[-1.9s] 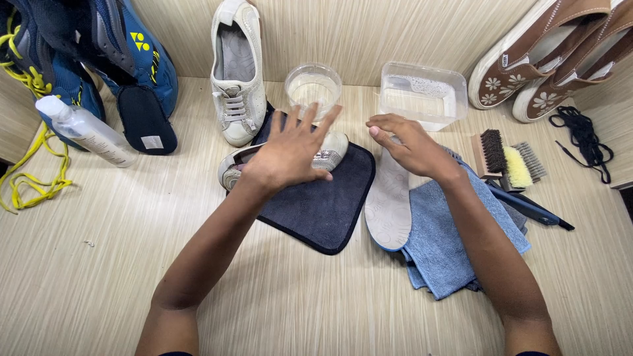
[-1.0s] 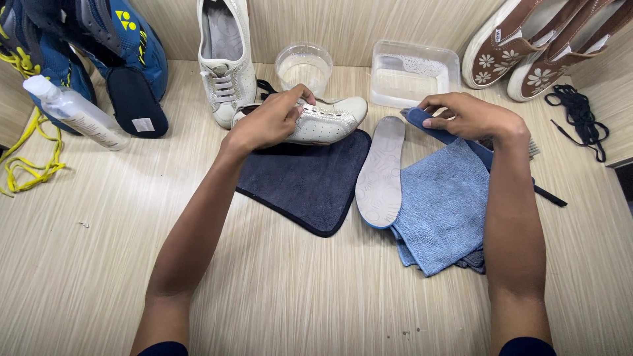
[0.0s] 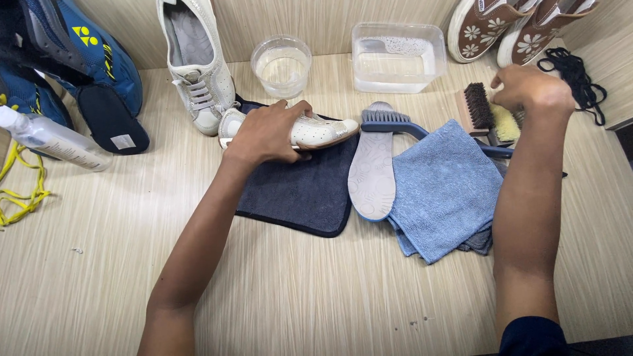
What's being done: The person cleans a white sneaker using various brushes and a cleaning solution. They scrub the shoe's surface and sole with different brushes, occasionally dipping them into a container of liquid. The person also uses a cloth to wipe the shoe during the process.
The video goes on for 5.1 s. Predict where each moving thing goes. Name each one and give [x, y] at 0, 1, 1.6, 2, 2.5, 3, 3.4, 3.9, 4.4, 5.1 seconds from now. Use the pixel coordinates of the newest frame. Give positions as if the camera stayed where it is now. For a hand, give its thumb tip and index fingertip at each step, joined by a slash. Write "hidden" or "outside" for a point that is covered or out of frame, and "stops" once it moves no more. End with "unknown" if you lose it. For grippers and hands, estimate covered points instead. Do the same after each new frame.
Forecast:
white sneaker with brown sole: [289, 132] [289, 127] [288, 125] [286, 128] [287, 127] [279, 127] [282, 132] [280, 135] [288, 147] [293, 150]
wooden brush with dark bristles: [475, 108] [475, 108] [459, 108] [444, 108] [331, 111] [238, 110] [231, 96] [265, 122] [266, 95] [285, 81]
yellow-bristled brush: [504, 124] [496, 100] hidden hidden hidden [475, 112] stops
left hand: [306, 161]/[307, 115] [329, 151]/[307, 114] [331, 151]/[303, 116] [328, 154]/[307, 116] [320, 155]/[315, 114] [322, 158]/[308, 114] [321, 157]/[305, 120] [302, 165]/[297, 111] [293, 168]/[301, 119] [297, 169]/[310, 124]
right hand: [500, 100]/[494, 86] [489, 92]/[489, 74] [450, 105]/[469, 92] [445, 112]/[464, 73] [430, 121]/[441, 76] [351, 121]/[330, 106] [355, 106]/[335, 90] [305, 156]/[321, 120] [323, 134]/[340, 100] [344, 121]/[349, 71]

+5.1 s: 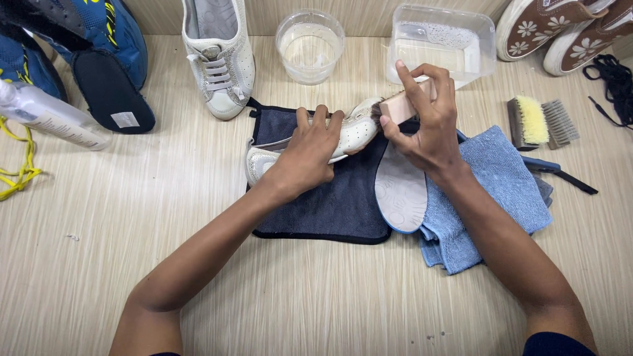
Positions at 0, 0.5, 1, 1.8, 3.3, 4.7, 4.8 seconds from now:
wooden brush with dark bristles: [404, 107] [366, 156] [401, 116] [354, 168] [394, 109] [402, 103] [398, 110]
left hand: [320, 166]/[339, 117] [320, 171]/[341, 118] [320, 169]/[339, 119] [321, 167]/[342, 114] [353, 167]/[350, 113] [344, 165]/[350, 112] [342, 163]/[349, 112]
right hand: [384, 121]/[397, 65] [352, 194]/[344, 134] [384, 127]/[400, 69] [339, 197]/[344, 160] [371, 134]/[393, 96] [380, 124]/[398, 86] [374, 141]/[393, 96]

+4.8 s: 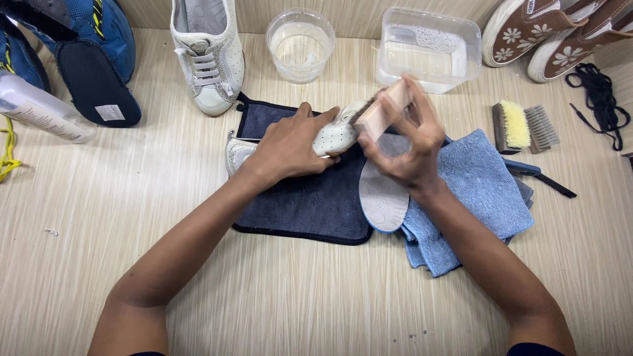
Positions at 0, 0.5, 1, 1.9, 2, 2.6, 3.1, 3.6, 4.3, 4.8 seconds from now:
white sneaker with brown sole: [297, 143] [294, 142] [299, 137] [295, 136] [296, 133] [293, 129] [292, 122] [291, 127] [258, 118] [258, 119]
wooden brush with dark bristles: [383, 110] [354, 135] [431, 92] [412, 98] [424, 96] [421, 100] [412, 101] [376, 154] [348, 145] [348, 145]
left hand: [328, 162]/[336, 111] [331, 158]/[337, 106] [339, 159]/[337, 105] [311, 162]/[338, 113] [309, 162]/[340, 117] [303, 161]/[339, 119] [290, 153]/[327, 119] [297, 156]/[339, 125] [272, 149]/[293, 104] [298, 133]/[320, 89]
right hand: [360, 140]/[378, 97] [333, 168]/[341, 133] [434, 94]/[440, 70] [419, 108]/[422, 88] [435, 110]/[429, 84] [440, 110]/[421, 86] [427, 116]/[417, 91] [362, 211]/[388, 157] [394, 108]/[394, 96] [370, 138]/[390, 112]

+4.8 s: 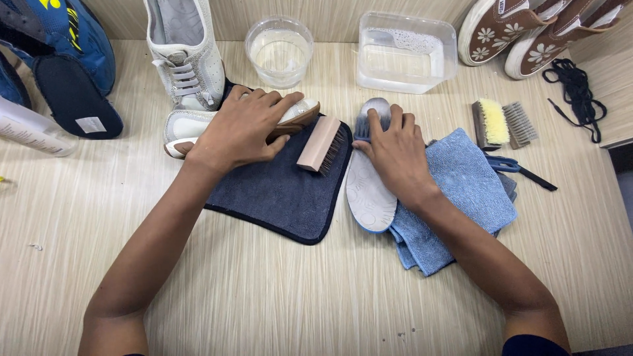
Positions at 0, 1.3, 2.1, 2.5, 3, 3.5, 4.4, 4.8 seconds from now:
white sneaker with brown sole: [242, 127] [246, 129] [257, 131] [255, 131] [256, 136] [242, 137] [246, 139] [247, 137]
blue long-handled brush: [430, 145] [411, 176] [411, 165] stops
thin black detail brush: [520, 169] [520, 169] [457, 151] [442, 158] [465, 79] [443, 38] [461, 85] [489, 79]
left hand: [282, 138]/[302, 94] [297, 139]/[307, 105] [304, 151]/[311, 117] [312, 149]/[313, 115] [313, 159]/[314, 135] [294, 156]/[295, 137] [315, 156]/[306, 132] [317, 156]/[308, 132]
right hand: [354, 140]/[372, 114] [419, 166]/[417, 151] [435, 140]/[443, 138] [427, 170]/[442, 155] [449, 78]/[451, 54] [425, 47]/[420, 32] [433, 67]/[443, 72] [456, 65]/[465, 67]

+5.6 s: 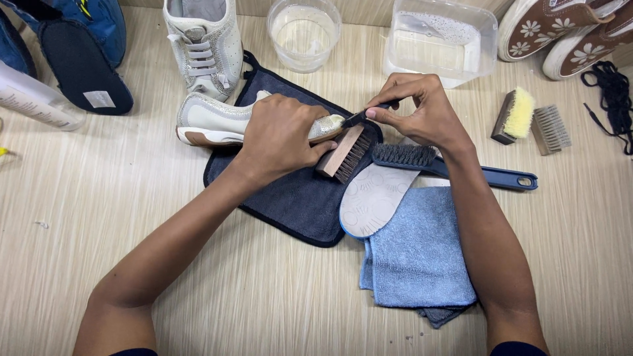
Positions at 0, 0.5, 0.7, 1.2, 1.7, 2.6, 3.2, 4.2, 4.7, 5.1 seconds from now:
left hand: [330, 147]/[323, 119] [331, 148]/[324, 120] [330, 147]/[325, 121] [331, 147]/[326, 122] [330, 147]/[328, 122] [332, 147]/[327, 122] [327, 140]/[321, 114] [332, 144]/[324, 119] [314, 152]/[318, 113] [291, 158]/[296, 111]
right hand: [365, 113]/[364, 106] [351, 120]/[350, 114] [350, 121]/[350, 115] [353, 121]/[351, 115] [360, 115]/[358, 111] [360, 116]/[354, 107] [367, 97]/[352, 96] [354, 106]/[353, 109] stops

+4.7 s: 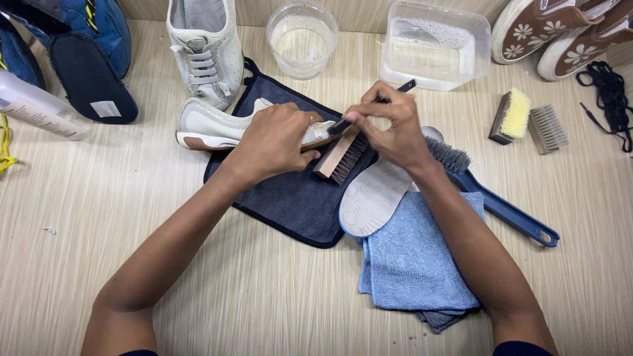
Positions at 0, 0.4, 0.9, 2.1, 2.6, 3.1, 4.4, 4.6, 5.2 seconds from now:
white sneaker with brown sole: [257, 128] [260, 128] [270, 142] [269, 138] [267, 131] [269, 133] [259, 126] stops
wooden brush with dark bristles: [341, 155] [341, 155] [341, 155] [341, 155] [341, 155] [341, 155] [351, 133] [371, 115] [442, 109]
thin black detail brush: [373, 106] [375, 105] [378, 109] [382, 105] [383, 98] [393, 92] [395, 97] [425, 84] [478, 77]
left hand: [313, 156]/[316, 118] [291, 163]/[294, 117] [308, 160]/[298, 123] [301, 154]/[331, 102] [315, 145]/[330, 104] [317, 146]/[331, 107] [303, 138]/[317, 95] [303, 138]/[318, 93] [310, 136]/[321, 92]
right hand: [346, 111]/[345, 116] [348, 108]/[347, 113] [342, 118]/[346, 124] [359, 104]/[358, 111] [360, 96]/[359, 100] [368, 87]/[369, 91] [373, 126]/[378, 113] [395, 108]/[405, 99] [432, 84]/[463, 75]

